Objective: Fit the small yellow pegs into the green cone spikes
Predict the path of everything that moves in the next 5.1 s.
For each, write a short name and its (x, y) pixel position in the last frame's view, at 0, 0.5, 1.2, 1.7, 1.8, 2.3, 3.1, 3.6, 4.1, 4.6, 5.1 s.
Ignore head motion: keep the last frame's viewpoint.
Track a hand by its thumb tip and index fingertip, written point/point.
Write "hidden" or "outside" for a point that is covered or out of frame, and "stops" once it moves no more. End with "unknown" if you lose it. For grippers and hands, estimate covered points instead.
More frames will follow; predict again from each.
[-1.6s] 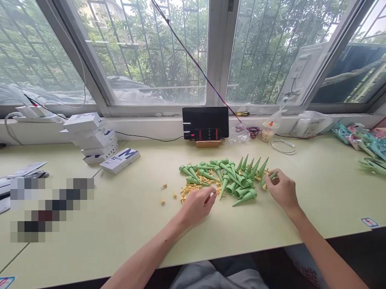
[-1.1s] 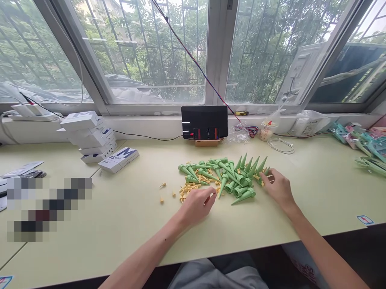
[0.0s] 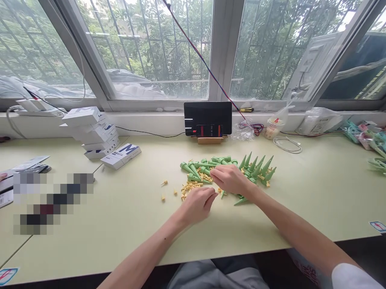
green cone spike: (206, 171) (206, 171) (206, 171) (206, 171) (206, 171) (206, 171) (210, 170) (202, 174) (202, 177) (208, 177) (212, 177)
left hand: (215, 194)/(208, 205) (208, 197)/(221, 197) (208, 198)/(218, 202) (208, 198)/(218, 201) (208, 198)/(216, 202) (207, 198)/(215, 202) (207, 194)/(215, 197) (191, 164)/(198, 170) (196, 167)/(201, 178) (205, 171)/(204, 180) (208, 174)/(206, 184)
right hand: (215, 174)/(218, 181) (214, 180)/(214, 181) (213, 185)/(217, 188) (215, 187)/(217, 191) (215, 186)/(215, 189) (217, 178)/(213, 177) (220, 173)/(215, 175) (216, 175)/(209, 177) (217, 176)/(211, 176) (220, 173)/(216, 176) (222, 171)/(218, 173)

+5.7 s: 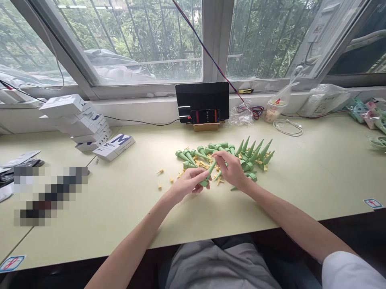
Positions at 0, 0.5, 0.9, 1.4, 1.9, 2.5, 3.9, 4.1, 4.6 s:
green cone spike: (209, 173) (187, 154) (188, 156) (189, 156) (191, 156) (193, 158) (200, 160) stops
left hand: (210, 172)/(211, 183) (190, 155)/(191, 162) (191, 155)/(190, 165) (192, 156)/(190, 166) (193, 157)/(193, 166) (195, 157)/(193, 168) (203, 162)/(201, 170) stops
right hand: (217, 157)/(213, 160) (207, 166)/(202, 162) (203, 174)/(194, 168) (204, 172)/(197, 171) (206, 170)/(202, 173) (203, 169)/(203, 175) (207, 165)/(204, 169) stops

